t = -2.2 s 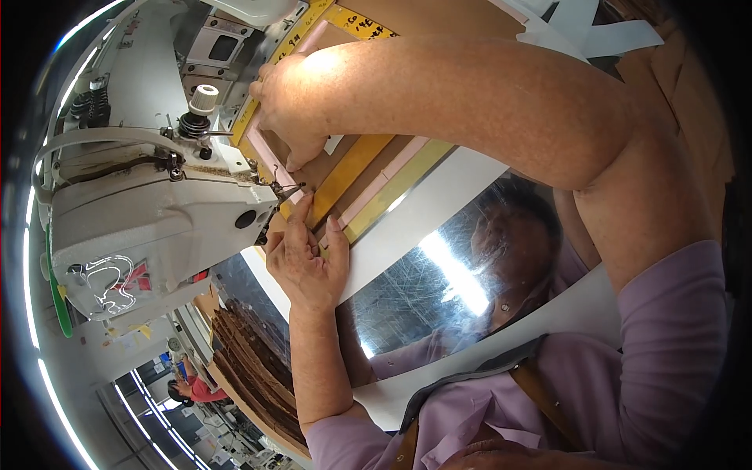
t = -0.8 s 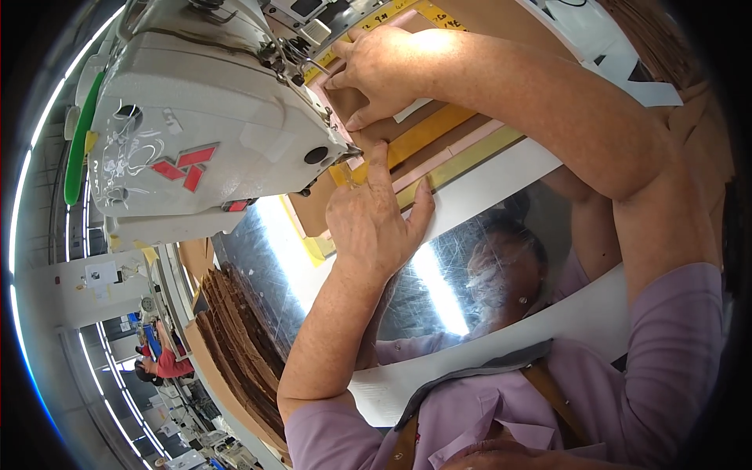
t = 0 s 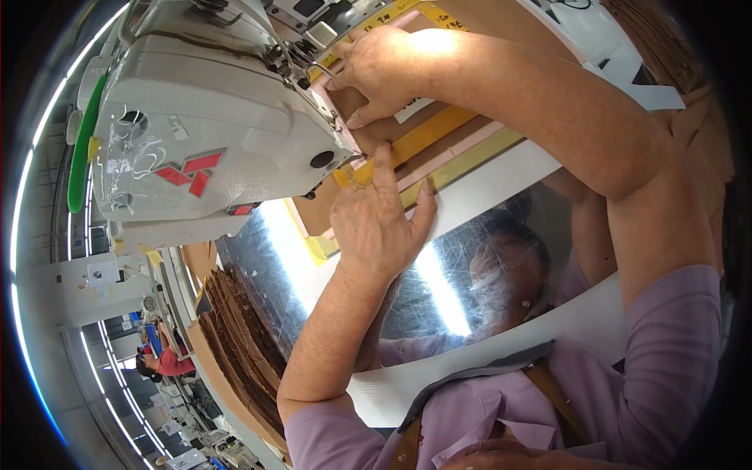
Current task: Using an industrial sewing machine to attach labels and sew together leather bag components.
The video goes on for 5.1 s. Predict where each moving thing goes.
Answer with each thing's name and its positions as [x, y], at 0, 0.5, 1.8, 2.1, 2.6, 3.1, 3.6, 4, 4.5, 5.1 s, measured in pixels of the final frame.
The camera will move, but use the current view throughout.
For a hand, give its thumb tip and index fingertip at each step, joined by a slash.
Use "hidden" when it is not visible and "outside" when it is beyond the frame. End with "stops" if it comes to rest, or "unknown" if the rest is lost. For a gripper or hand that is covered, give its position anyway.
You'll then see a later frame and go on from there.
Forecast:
brown panel with labeled pocket: [394, 122] [414, 158] [436, 213] [436, 218] [446, 177] [457, 170] [456, 167] [454, 167] [445, 170] [439, 173]
left hand: [422, 185]/[379, 145] [441, 225]/[394, 175] [474, 296]/[437, 241] [464, 297]/[448, 243] [445, 235]/[397, 164] [440, 234]/[406, 164] [437, 225]/[419, 161] [431, 224]/[423, 163] [425, 230]/[423, 167] [412, 248]/[409, 178]
right hand: [356, 123]/[337, 83] [364, 129]/[350, 104] [410, 205]/[383, 150] [408, 206]/[378, 151] [472, 185]/[448, 137] [481, 182]/[458, 116] [461, 181]/[441, 115] [476, 169]/[457, 111] [471, 172]/[454, 111] [472, 176]/[451, 114]

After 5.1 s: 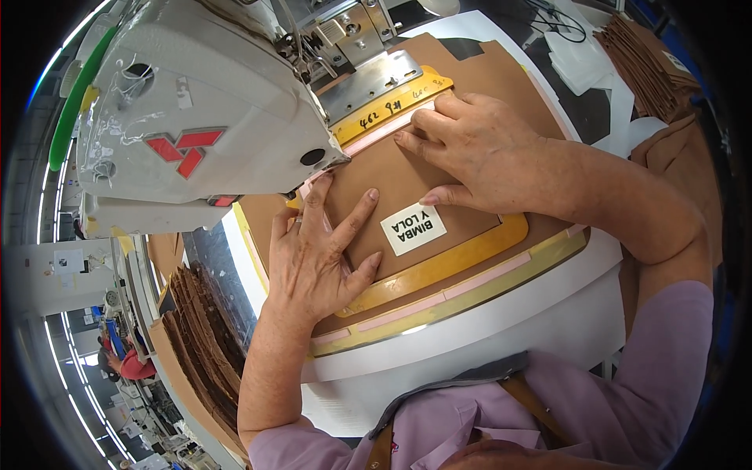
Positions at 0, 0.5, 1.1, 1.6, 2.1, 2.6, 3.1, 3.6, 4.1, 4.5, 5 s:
brown panel with labeled pocket: [399, 192] [363, 206] [347, 217] [364, 216] [366, 213] [369, 221] [368, 221] [351, 188] [338, 175] [327, 168] [333, 167]
left hand: [370, 260]/[371, 194] [333, 273]/[324, 214] [330, 284]/[297, 218] [368, 237]/[343, 179] [373, 223]/[357, 167] [379, 236]/[360, 174] [379, 242]/[363, 182] [374, 242]/[371, 194] [382, 243]/[368, 202] [372, 227]/[354, 178] [333, 277]/[282, 229]
right hand: [431, 196]/[417, 136] [400, 214]/[392, 152] [388, 230]/[369, 169] [392, 228]/[376, 184] [411, 245]/[404, 223] [418, 279]/[430, 260] [430, 270]/[426, 258] [435, 274]/[405, 240] [418, 247]/[385, 196] [402, 218]/[371, 163] [398, 196]/[369, 140]

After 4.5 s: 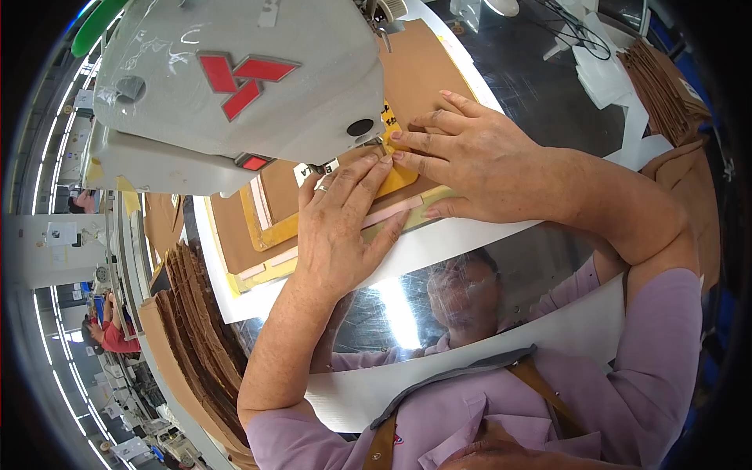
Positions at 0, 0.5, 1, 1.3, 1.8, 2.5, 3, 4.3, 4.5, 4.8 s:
brown panel with labeled pocket: [347, 153] [353, 154] [333, 151] [336, 128] [395, 82] [410, 71] [485, 157] [671, 234] stops
thin white strip: hidden hidden hidden hidden hidden hidden hidden [604, 125] [605, 129] [621, 208]
left hand: [395, 215]/[383, 163] [349, 264]/[300, 209] [344, 252]/[292, 199] [330, 234]/[275, 194] [305, 219]/[259, 193] [320, 176]/[310, 157] [350, 302]/[349, 302] [461, 283]/[449, 273] [476, 289]/[466, 278] [491, 294]/[479, 270]
right hand: [427, 208]/[401, 150] [423, 187]/[400, 128] [417, 192]/[398, 131] [412, 183]/[393, 128] [505, 111]/[509, 73] [520, 84]/[520, 76] [605, 101]/[604, 104] [620, 129]/[625, 120] [618, 139]/[625, 129] [628, 184]/[633, 173]

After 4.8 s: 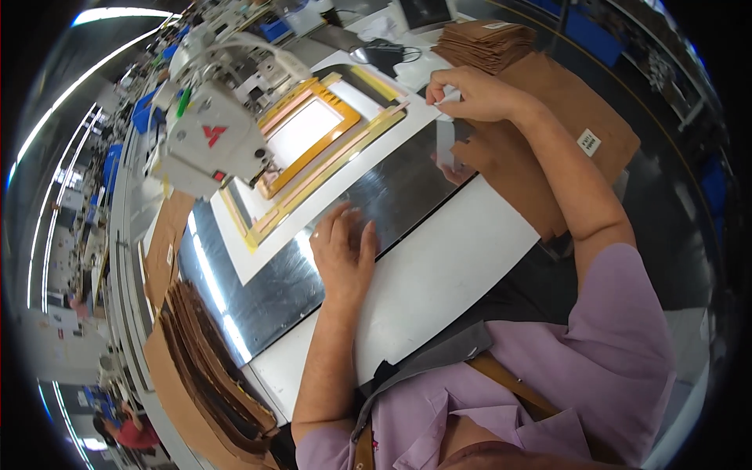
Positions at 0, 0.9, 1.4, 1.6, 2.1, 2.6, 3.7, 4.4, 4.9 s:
thin white strip: [447, 132] [312, 190] [313, 175] [313, 172] hidden hidden hidden hidden hidden
left hand: [372, 227]/[355, 212] [294, 204]/[290, 206] [332, 210]/[301, 186] [333, 209]/[299, 185] [336, 214]/[305, 180] [333, 209]/[306, 177] [332, 189]/[289, 184] [330, 199]/[289, 185] [333, 199]/[294, 179]
right hand: [438, 114]/[440, 106] [330, 175]/[326, 166] [327, 156]/[325, 151] [334, 164]/[327, 158] [351, 183]/[349, 146] [349, 182]/[347, 140] [347, 175]/[348, 138] stops

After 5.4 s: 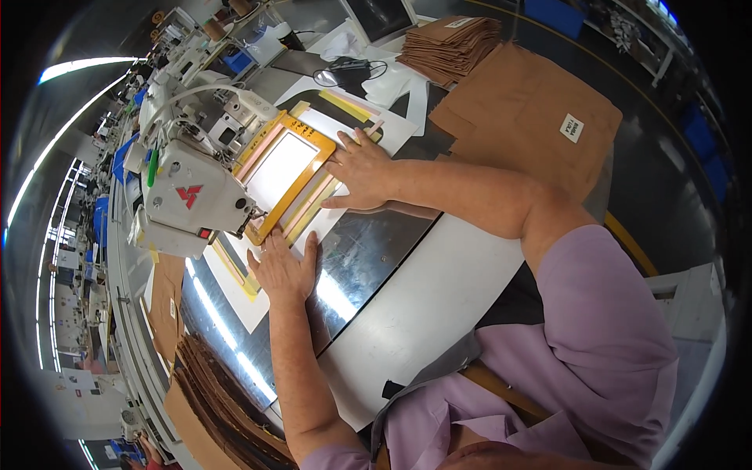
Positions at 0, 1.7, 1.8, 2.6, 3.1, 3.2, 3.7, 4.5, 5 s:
small brown labeled pocket piece: [447, 29] [352, 217] [347, 227] [361, 254] [418, 197] [448, 158] [441, 161] [413, 158] [413, 158]
large plain brown panel: [194, 429] [194, 429] [194, 429] [194, 429] [194, 429] [194, 429] [205, 428] [333, 282] [356, 287]
left hand: [312, 235]/[272, 224] [316, 244]/[293, 233] [316, 245]/[290, 233] [309, 255]/[306, 256] [266, 313]/[253, 309] [218, 354]/[211, 354] [198, 411]/[197, 414] [426, 310]/[422, 299] [321, 222]/[292, 191]
right hand: [325, 202]/[325, 155] [360, 274]/[364, 264] [357, 280]/[361, 269] [327, 232]/[331, 224] [382, 169]/[392, 161] [412, 130]/[419, 124] [393, 157]/[390, 150] [314, 167]/[322, 201] [365, 248]/[347, 214]

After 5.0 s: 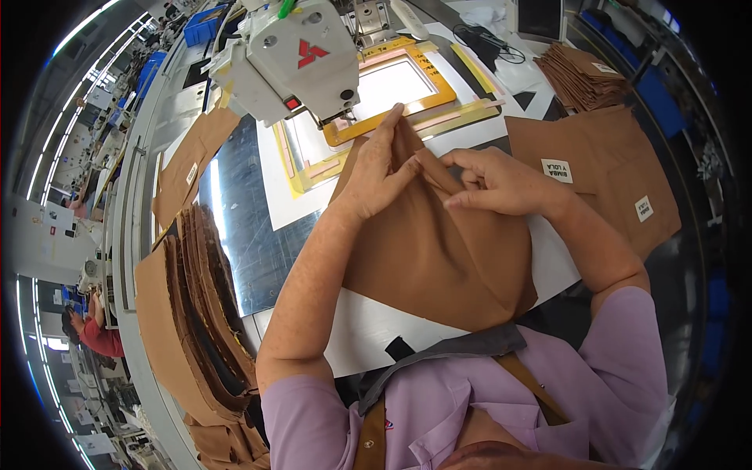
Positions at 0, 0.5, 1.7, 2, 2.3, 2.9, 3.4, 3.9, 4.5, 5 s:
large plain brown panel: [435, 235] [437, 243] [436, 203] [427, 173] [402, 135] [403, 100] [415, 93] stops
left hand: [415, 156]/[402, 112] [367, 213]/[324, 171] [322, 157]/[313, 162] [312, 136]/[305, 140] [294, 128]/[286, 127] [273, 150]/[265, 138] [336, 193]/[308, 167] stops
right hand: [451, 202]/[443, 163] [498, 163]/[499, 144] [463, 107]/[472, 110] [444, 81]/[453, 83] [409, 49]/[418, 50] [445, 46]/[445, 43] [485, 128]/[488, 99] [485, 115]/[492, 93] [489, 123]/[489, 100] [486, 126]/[486, 95]

